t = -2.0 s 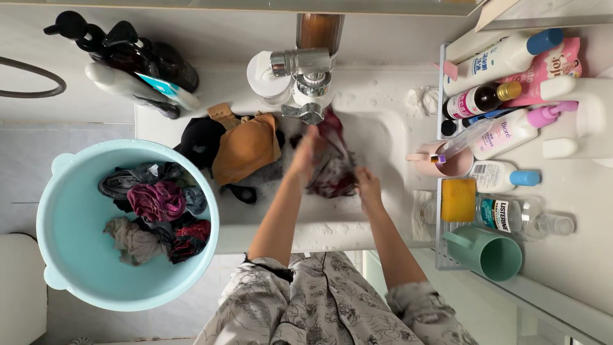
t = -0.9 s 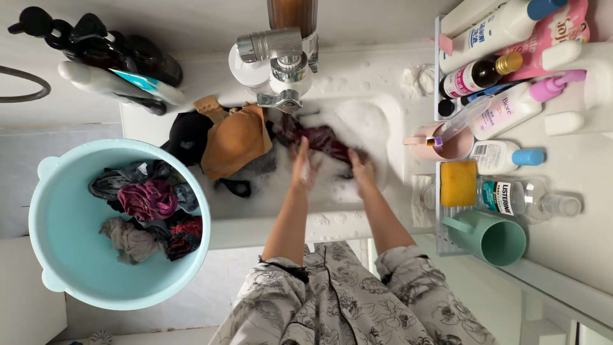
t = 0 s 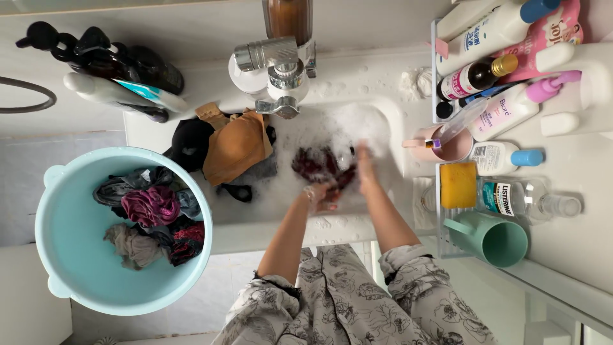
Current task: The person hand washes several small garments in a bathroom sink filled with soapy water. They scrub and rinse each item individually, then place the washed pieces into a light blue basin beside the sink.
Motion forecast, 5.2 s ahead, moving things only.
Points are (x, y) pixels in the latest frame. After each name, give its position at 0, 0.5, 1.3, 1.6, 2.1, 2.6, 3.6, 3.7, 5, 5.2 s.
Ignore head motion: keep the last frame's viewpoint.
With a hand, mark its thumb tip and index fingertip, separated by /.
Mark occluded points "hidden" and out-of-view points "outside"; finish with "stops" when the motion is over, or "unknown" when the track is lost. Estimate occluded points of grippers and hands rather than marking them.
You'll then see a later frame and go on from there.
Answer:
dark red underwear with black trim: (324, 168) (314, 159) (319, 153) (338, 164) (345, 140) (350, 147) (319, 164) (318, 163) (132, 278) (133, 281)
left hand: (330, 173)/(334, 181) (305, 149)/(309, 149) (315, 138)/(318, 139) (330, 162)/(320, 152) (327, 157)/(336, 151) (358, 148)/(355, 126) (323, 138)/(334, 139) (321, 138)/(334, 141) (260, 173)/(264, 172) (249, 171)/(249, 172)
right hand: (351, 147)/(349, 151) (324, 165)/(323, 163) (318, 158)/(321, 163) (356, 145)/(365, 139) (343, 125)/(342, 122) (361, 149)/(351, 142) (306, 150)/(309, 158) (302, 153)/(307, 162) (146, 297)/(120, 270) (186, 177)/(185, 171)

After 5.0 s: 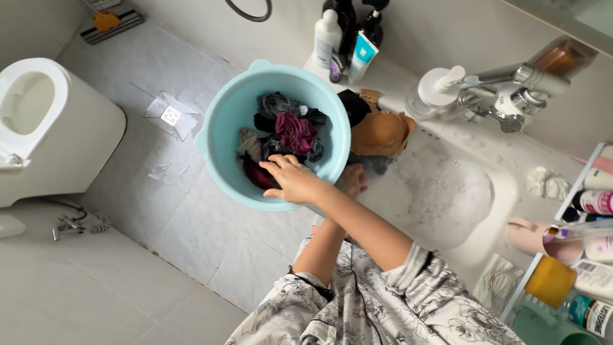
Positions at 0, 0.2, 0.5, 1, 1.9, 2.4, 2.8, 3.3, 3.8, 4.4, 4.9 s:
bunch of tan and grey bras: (379, 133) (379, 133) (374, 146) (453, 183) (501, 230) (475, 212) (388, 160) (362, 144) stops
black underwear: hidden hidden hidden (498, 200) (498, 200) (498, 200) (498, 200) (498, 200) (498, 200) (469, 219) (509, 211)
black garment with beige trim: hidden hidden hidden hidden (468, 164) (478, 165) (504, 178) (504, 178) (515, 197) (467, 170) (467, 170)
taupe pink garment: hidden hidden hidden (353, 133) (363, 147) (394, 160) (420, 172) stops
left hand: (360, 168)/(360, 170) (353, 161)/(347, 161) (357, 151)/(346, 153) (439, 209)/(427, 194) (376, 171)/(359, 141) (431, 206)/(420, 176) (396, 178)/(394, 169) (355, 169)/(355, 166) (420, 207)/(397, 193) (381, 165)/(358, 149) (441, 205)/(436, 189)
right hand: (262, 191)/(259, 159) (352, 132)/(350, 127) (400, 143)/(395, 155) (473, 193)/(444, 183) (514, 239)/(501, 215) (497, 218)/(485, 195) (399, 166)/(390, 157) (406, 180)/(426, 166) (453, 202)/(466, 192) (437, 225)/(468, 218) (452, 208)/(449, 212)

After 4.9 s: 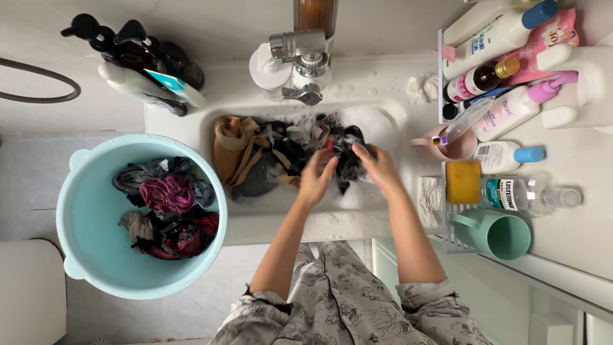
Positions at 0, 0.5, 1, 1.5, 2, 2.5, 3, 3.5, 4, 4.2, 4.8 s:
black underwear: (348, 158) (364, 156) (357, 161) (358, 164) (359, 171) (383, 172) (354, 156) (347, 159) (355, 161) (351, 161) (350, 154)
left hand: (338, 159)/(331, 146) (353, 174)/(348, 160) (344, 130)/(350, 136) (349, 145)/(350, 143) (360, 182)/(353, 158) (308, 148)/(314, 131) (347, 175)/(341, 167) (343, 144)/(347, 145) (336, 149)/(331, 145) (353, 159)/(343, 152) (340, 144)/(343, 148)
right hand: (352, 154)/(359, 154) (370, 161)/(377, 159) (335, 162)/(339, 158) (362, 145)/(358, 140) (357, 164)/(361, 158) (419, 159)/(427, 141) (356, 169)/(357, 159) (313, 167)/(317, 163) (384, 142)/(383, 138) (349, 170)/(358, 135) (331, 135)/(332, 139)

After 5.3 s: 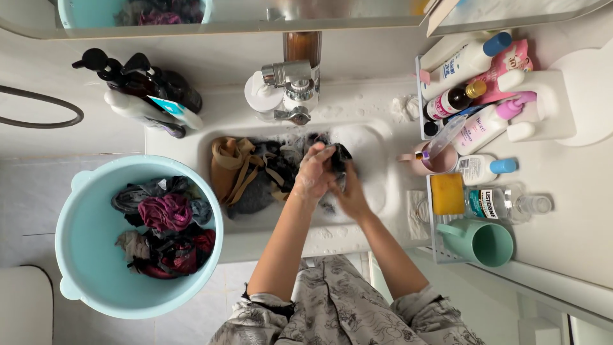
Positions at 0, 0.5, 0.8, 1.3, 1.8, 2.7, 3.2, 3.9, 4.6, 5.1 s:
black underwear: (335, 161) (349, 174) (342, 181) (332, 177) (344, 163) (329, 176) (332, 157) (340, 178) (324, 176) (349, 163)
left hand: (329, 148)/(323, 143) (322, 185)/(340, 166) (352, 199)/(349, 181) (319, 162)/(325, 146) (345, 197)/(326, 196) (309, 154)/(328, 153) (343, 179)/(346, 175) (311, 154)/(326, 159) (324, 159)/(339, 165) (325, 156)/(319, 164)
right hand: (334, 179)/(339, 170) (349, 192)/(345, 184) (350, 184)/(350, 177) (299, 185)/(305, 180) (349, 123)/(352, 119) (297, 175)/(307, 187) (336, 175)/(347, 156) (351, 193)/(351, 180) (316, 172)/(321, 177) (364, 147)/(350, 146)

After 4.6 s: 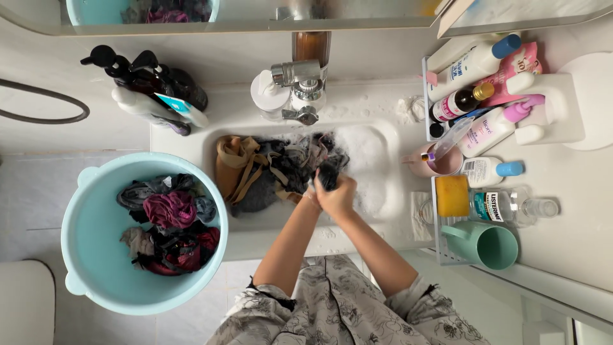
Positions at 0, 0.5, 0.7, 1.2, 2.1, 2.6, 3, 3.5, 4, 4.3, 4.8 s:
black underwear: (329, 172) (355, 160) (354, 167) (342, 174) (341, 178) (341, 180) (338, 182) (342, 187) (342, 183) (347, 177) (343, 182)
left hand: (329, 156)/(344, 162) (331, 152)/(324, 160) (336, 154)/(345, 153) (347, 147)/(348, 156) (327, 151)/(332, 158) (348, 161)/(347, 159) (341, 148)/(347, 151) (339, 188)/(340, 176) (320, 159)/(327, 162) (340, 153)/(346, 156) (342, 148)/(349, 161)
right hand: (322, 168)/(327, 173) (371, 144)/(356, 142) (374, 149)/(367, 145) (354, 148)/(359, 157) (353, 157)/(353, 155) (337, 140)/(339, 150) (331, 150)/(332, 164) (347, 177)/(351, 173) (365, 158)/(368, 167) (341, 148)/(339, 150) (343, 131)/(346, 147)

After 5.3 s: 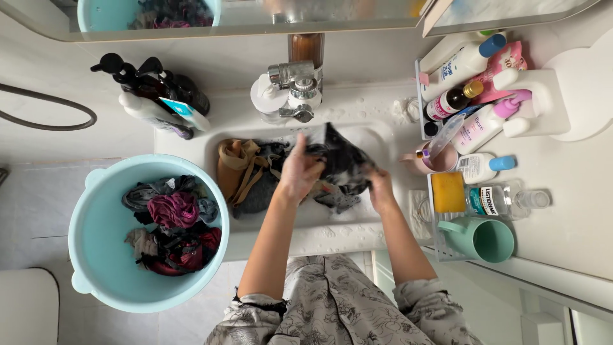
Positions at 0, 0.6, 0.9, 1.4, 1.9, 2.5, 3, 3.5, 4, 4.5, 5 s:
black underwear: (341, 163) (330, 169) (345, 167) (324, 174) (315, 195) (323, 160) (317, 172) (336, 178) (322, 166) (337, 156) (327, 167)
left hand: (303, 134)/(326, 141) (323, 154)/(337, 155) (346, 180)/(329, 180) (284, 152)/(298, 154) (302, 208)/(290, 202) (285, 145)/(299, 145) (322, 146)/(334, 146) (340, 154)/(333, 159) (319, 138)/(336, 140) (331, 144)/(332, 147) (296, 156)/(321, 143)
right hand: (365, 166)/(359, 167) (325, 149)/(326, 163) (367, 124)/(363, 124) (361, 161)/(358, 159) (334, 208)/(326, 193) (346, 167)/(345, 146) (319, 162)/(323, 146) (338, 166)/(337, 155) (309, 151)/(316, 151) (349, 161)/(353, 132) (300, 177)/(304, 165)

